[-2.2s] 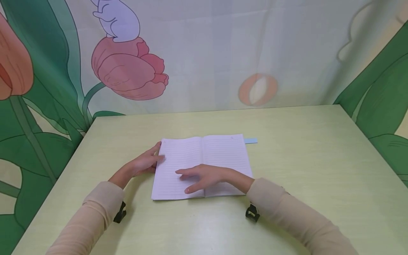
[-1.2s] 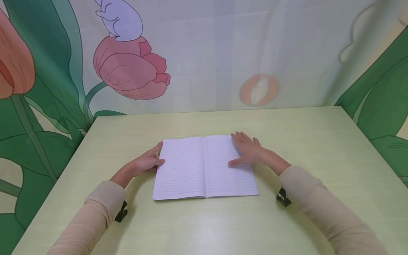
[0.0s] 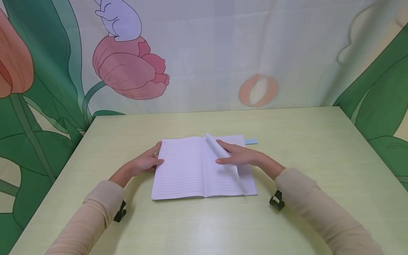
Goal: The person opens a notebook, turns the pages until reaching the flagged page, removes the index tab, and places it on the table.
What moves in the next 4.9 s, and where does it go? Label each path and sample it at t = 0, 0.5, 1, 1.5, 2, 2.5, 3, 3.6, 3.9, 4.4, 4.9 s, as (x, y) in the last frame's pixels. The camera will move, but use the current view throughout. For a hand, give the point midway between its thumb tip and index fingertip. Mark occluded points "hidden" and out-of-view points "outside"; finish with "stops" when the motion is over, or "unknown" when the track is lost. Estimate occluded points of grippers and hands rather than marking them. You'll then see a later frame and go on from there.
right hand: (216, 148) (198, 156) (194, 172) (198, 168) (222, 155) (232, 147) (233, 148) (232, 147) (225, 148) (204, 152) (194, 167)

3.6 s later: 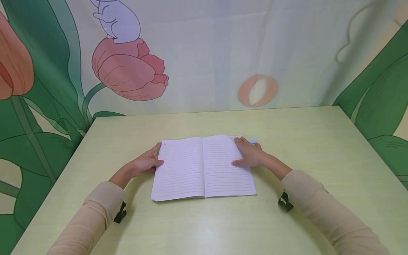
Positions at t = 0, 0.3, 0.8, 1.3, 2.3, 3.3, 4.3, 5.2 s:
right hand: (231, 148) (224, 148) (204, 152) (193, 168) (208, 161) (232, 148) (209, 155) (194, 171)

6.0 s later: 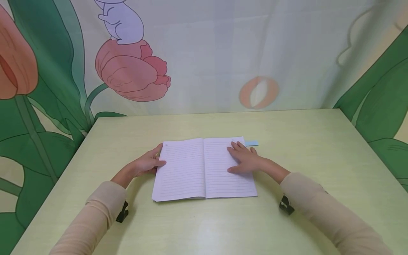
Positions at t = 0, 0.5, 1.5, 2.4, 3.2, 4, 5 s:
right hand: (226, 155) (235, 148) (227, 151) (199, 174) (200, 175) (233, 150) (232, 141)

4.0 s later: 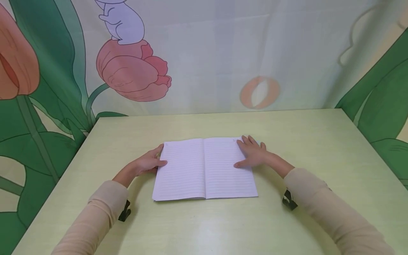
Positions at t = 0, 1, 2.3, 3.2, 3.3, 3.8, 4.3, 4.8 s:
right hand: (234, 150) (232, 140) (189, 175) (226, 154) (230, 151) (233, 150) (218, 149) (199, 176)

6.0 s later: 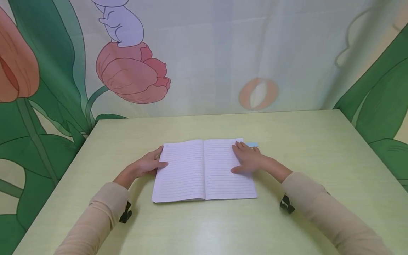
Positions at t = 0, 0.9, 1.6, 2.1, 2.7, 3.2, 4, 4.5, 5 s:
right hand: (229, 155) (233, 152) (233, 152) (205, 161) (200, 174) (221, 155) (232, 148) (224, 147) (198, 166)

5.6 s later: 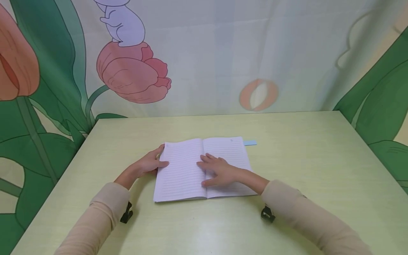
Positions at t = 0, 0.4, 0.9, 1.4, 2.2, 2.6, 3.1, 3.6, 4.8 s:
right hand: (200, 170) (223, 155) unknown

